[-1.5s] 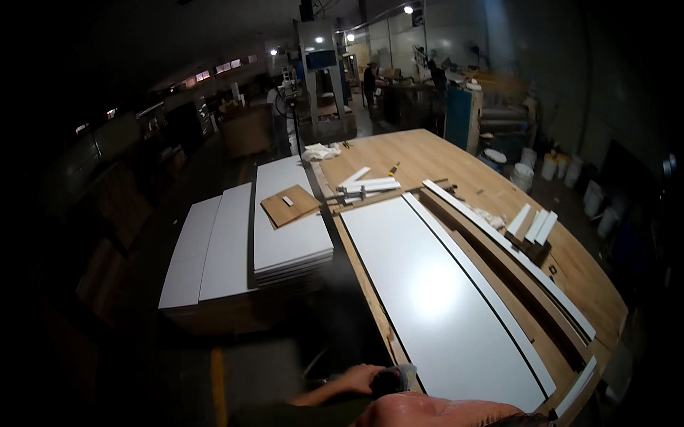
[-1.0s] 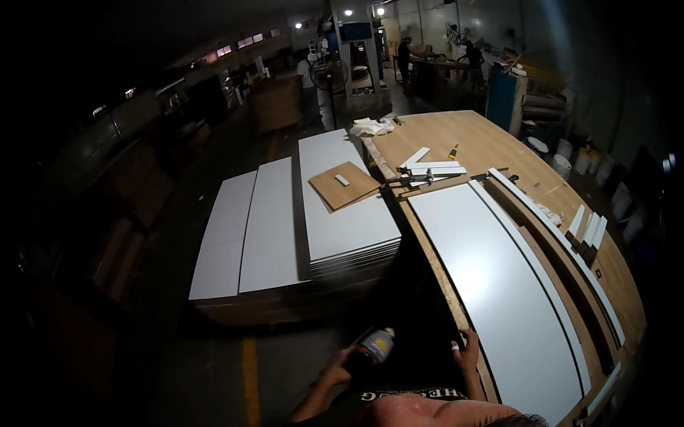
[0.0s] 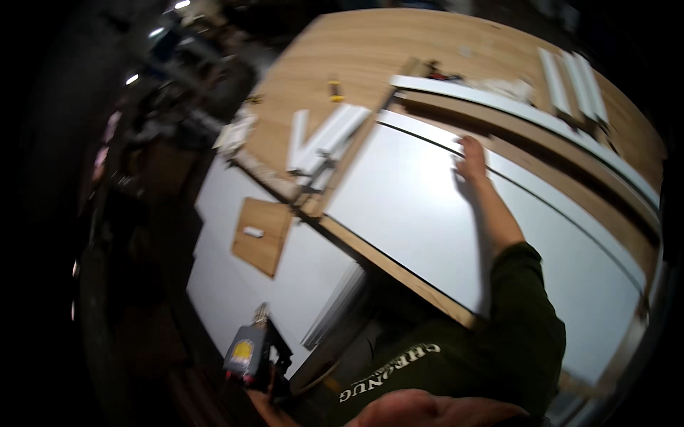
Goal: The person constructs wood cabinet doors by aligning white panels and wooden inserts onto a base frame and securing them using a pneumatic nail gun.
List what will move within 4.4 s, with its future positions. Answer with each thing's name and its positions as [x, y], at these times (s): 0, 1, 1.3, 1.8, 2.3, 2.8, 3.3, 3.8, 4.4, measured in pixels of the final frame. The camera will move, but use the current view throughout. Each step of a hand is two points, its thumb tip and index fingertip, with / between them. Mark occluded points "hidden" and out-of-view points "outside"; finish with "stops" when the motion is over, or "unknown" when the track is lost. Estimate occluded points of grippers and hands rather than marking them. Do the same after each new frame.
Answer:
grey pneumatic nail gun: [254, 352] [313, 163] [369, 111] [399, 119] [400, 120] [389, 99] [400, 117] [403, 118] [396, 188]
yellowish air hose: hidden [314, 236] [362, 167] [385, 162] [385, 166] [397, 158] [392, 170] [391, 170] [317, 235]
left hand: [272, 369]/[261, 361] [311, 188]/[309, 177] [366, 130]/[363, 128] [395, 130]/[391, 131] [397, 134]/[394, 134] [385, 110]/[384, 112] [397, 129]/[394, 131] [402, 131]/[399, 133] [410, 207]/[399, 184]
right hand: [455, 155]/[458, 141] [433, 150]/[441, 137] [430, 150]/[438, 139] [428, 150]/[437, 139] [428, 150]/[436, 139] [428, 150]/[436, 141] [428, 150]/[435, 140] [429, 149]/[435, 140] [430, 151]/[439, 137]

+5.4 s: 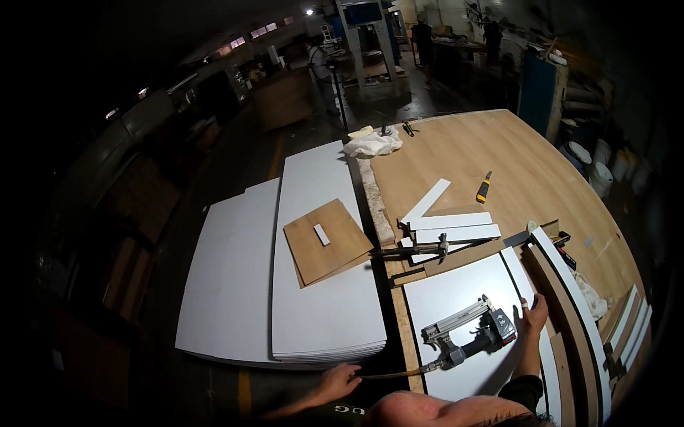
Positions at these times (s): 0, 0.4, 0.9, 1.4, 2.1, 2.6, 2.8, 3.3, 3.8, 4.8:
grey pneumatic nail gun: [476, 333] [476, 333] [476, 333] [476, 333] [476, 333] [476, 333] [476, 333] [478, 328] [352, 315] [349, 304]
yellowish air hose: [390, 375] [385, 376] [370, 378] [377, 373] [392, 378] [386, 401] hidden hidden hidden hidden
left hand: [361, 379]/[360, 367] [354, 399]/[357, 388] [343, 359]/[343, 361] [332, 376]/[334, 378] [371, 402]/[376, 399] [487, 361]/[492, 353] [428, 356]/[435, 344] [477, 353]/[477, 334] [351, 339]/[352, 321] [419, 238]/[422, 221]
right hand: [524, 303]/[537, 296] [520, 357]/[532, 356] [486, 391]/[502, 391] [486, 389]/[501, 389] [483, 391]/[498, 391] [465, 390]/[484, 386] [461, 389]/[481, 382] [466, 397]/[484, 389] [468, 398]/[483, 391] [441, 327]/[462, 320]

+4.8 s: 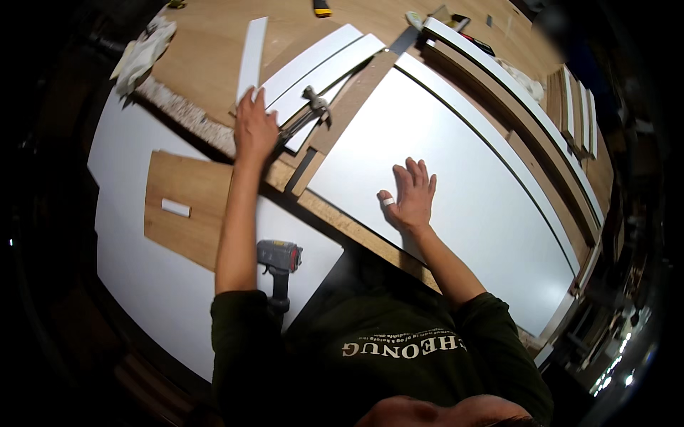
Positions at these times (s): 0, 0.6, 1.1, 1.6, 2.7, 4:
grey pneumatic nail gun: [277, 269] [277, 269] [277, 269] [277, 269] [271, 261] [410, 59]
short white wooden strip: [308, 63] [315, 53] [324, 40] [380, 111] [366, 122] [395, 113]
left hand: [274, 114]/[262, 91] [284, 89]/[275, 68] [288, 80]/[274, 67] [356, 161]/[348, 142] [280, 272]/[256, 260] [393, 65]/[385, 69]
right hand: [383, 192]/[399, 168] [378, 193]/[394, 168] [378, 196]/[390, 173] [381, 136]/[397, 115] [362, 140]/[392, 108] [375, 147]/[383, 108]

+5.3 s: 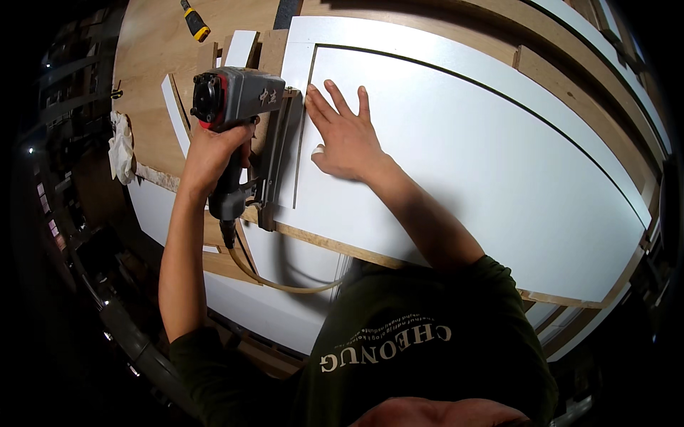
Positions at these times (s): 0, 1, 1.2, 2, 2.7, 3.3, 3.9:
grey pneumatic nail gun: [240, 117] [235, 181] [236, 183] [241, 238] [265, 272] [416, 246] [541, 223]
yellowish air hose: [283, 287] [270, 306] [271, 305] [278, 327] [284, 351] hidden hidden
left hand: [251, 128]/[254, 124] [250, 194]/[248, 192] [251, 196]/[250, 193] [257, 246]/[253, 235] [274, 266]/[268, 256] [386, 220]/[370, 193] [491, 198]/[486, 167]

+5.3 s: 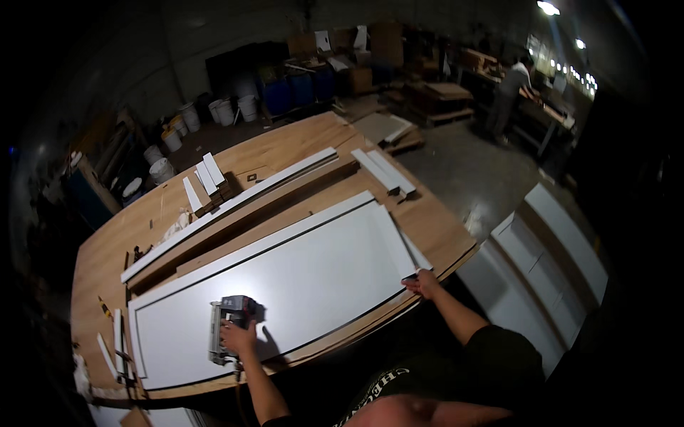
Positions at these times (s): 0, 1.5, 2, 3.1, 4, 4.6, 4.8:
short white wooden strip: [395, 240] [384, 234] [382, 237] [381, 237] [382, 234] [386, 241] [386, 240]
yellowish air hose: [238, 400] [258, 413] stops
left hand: [253, 326]/[222, 321] [400, 259]/[374, 250] [398, 262]/[372, 252] [398, 263]/[370, 252] [401, 264]/[374, 251] [405, 269]/[383, 256] [406, 269]/[385, 256]
right hand: [412, 268]/[408, 269] [384, 234]/[380, 224] stops

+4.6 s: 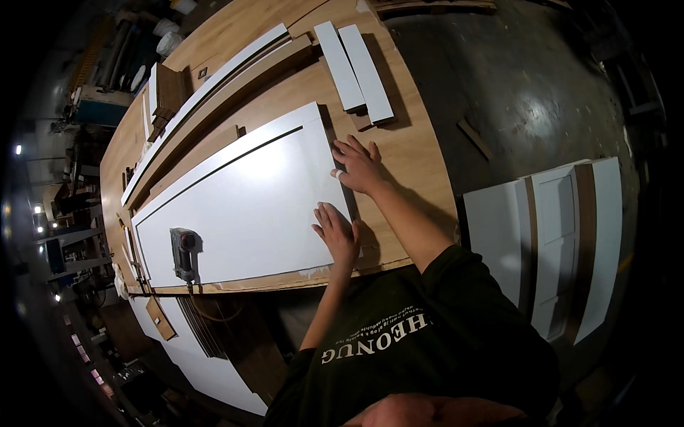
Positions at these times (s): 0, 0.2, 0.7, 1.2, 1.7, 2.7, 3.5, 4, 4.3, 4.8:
grey pneumatic nail gun: [185, 253] [185, 253] [185, 253] [185, 253] [190, 249] [265, 136] [273, 130] [272, 167] [278, 164] [278, 165]
short white wooden strip: [329, 187] [330, 187] [330, 180] [334, 169] [345, 177] [330, 179] [329, 181] [328, 181] [328, 180] hidden
yellowish air hose: [212, 317] [212, 317] [212, 317] [212, 317] [214, 302] [225, 245] [228, 239] [231, 264] stops
left hand: [355, 222]/[324, 204] [356, 223]/[327, 204] [359, 226]/[331, 206] [365, 223]/[335, 203] [202, 261]/[181, 251] [265, 157]/[261, 153] [272, 150]/[269, 149] [273, 191]/[270, 180] [279, 186]/[277, 179] [280, 186]/[277, 181]
right hand: [334, 173]/[334, 153] [336, 174]/[336, 154] [339, 175]/[339, 154] [346, 175]/[341, 147] [350, 178]/[349, 142] [341, 187]/[341, 144] stops

